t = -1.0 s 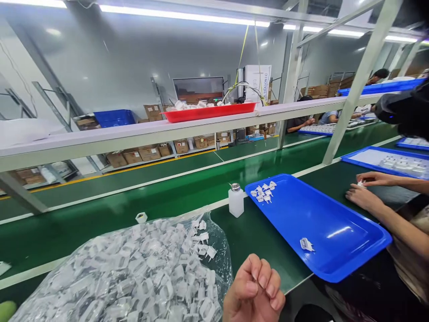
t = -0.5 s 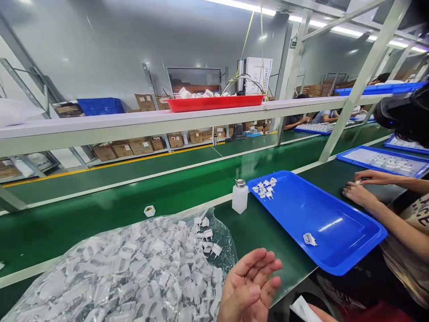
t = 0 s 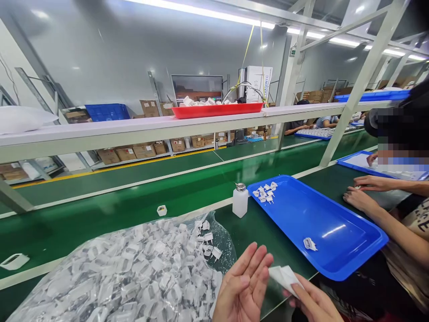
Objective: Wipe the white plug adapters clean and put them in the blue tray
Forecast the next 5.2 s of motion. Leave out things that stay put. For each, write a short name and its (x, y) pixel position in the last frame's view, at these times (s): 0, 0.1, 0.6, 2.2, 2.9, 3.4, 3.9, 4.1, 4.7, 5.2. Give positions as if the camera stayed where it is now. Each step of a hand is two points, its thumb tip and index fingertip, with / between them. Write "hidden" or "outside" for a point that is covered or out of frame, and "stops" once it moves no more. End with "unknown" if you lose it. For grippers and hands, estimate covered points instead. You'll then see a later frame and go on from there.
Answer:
white wiping cloth: (284, 277) (272, 252) (261, 228) (266, 225) (268, 223) (268, 223) (270, 223) (273, 222) (266, 222) (268, 226)
white dispenser bottle with metal cap: (240, 201) (240, 201) (240, 201) (252, 212) (248, 209) (249, 208) (251, 214) (252, 214) (250, 198) (253, 203)
left hand: (247, 274)/(253, 248) (245, 266)/(253, 246) (206, 241)/(242, 232) (251, 213)/(251, 205) (244, 210)/(245, 202) (245, 209)/(246, 201) (251, 215)/(249, 208) (253, 217)/(250, 211) (256, 199)/(251, 196) (237, 221)/(238, 208)
right hand: (288, 274)/(276, 264) (280, 257)/(271, 249) (266, 226)/(261, 223) (273, 222)/(268, 217) (275, 219)/(269, 214) (275, 220)/(269, 214) (277, 220)/(271, 215) (279, 220)/(273, 216) (275, 221)/(270, 218) (275, 223)/(270, 220)

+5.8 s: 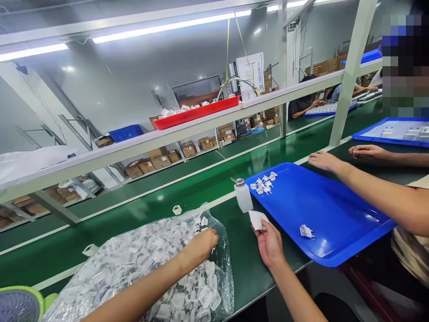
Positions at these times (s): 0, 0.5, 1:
left hand: (211, 243)/(216, 253) (252, 256)/(249, 264) (238, 265)/(238, 251)

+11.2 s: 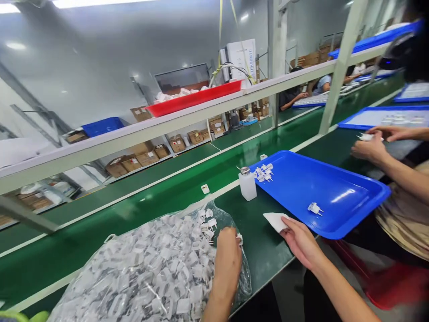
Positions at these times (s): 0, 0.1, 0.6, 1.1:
white wiping cloth: (277, 221) (274, 219) (279, 220) (276, 237)
white plug adapter: (239, 239) (255, 238) (268, 240) (265, 246)
left hand: (234, 238)/(242, 241) (246, 240)/(255, 243) (269, 245)/(266, 233) (266, 251)/(263, 237)
right hand: (281, 215)/(275, 216) (281, 214)/(275, 214) (282, 218)/(279, 216) (276, 243)/(278, 251)

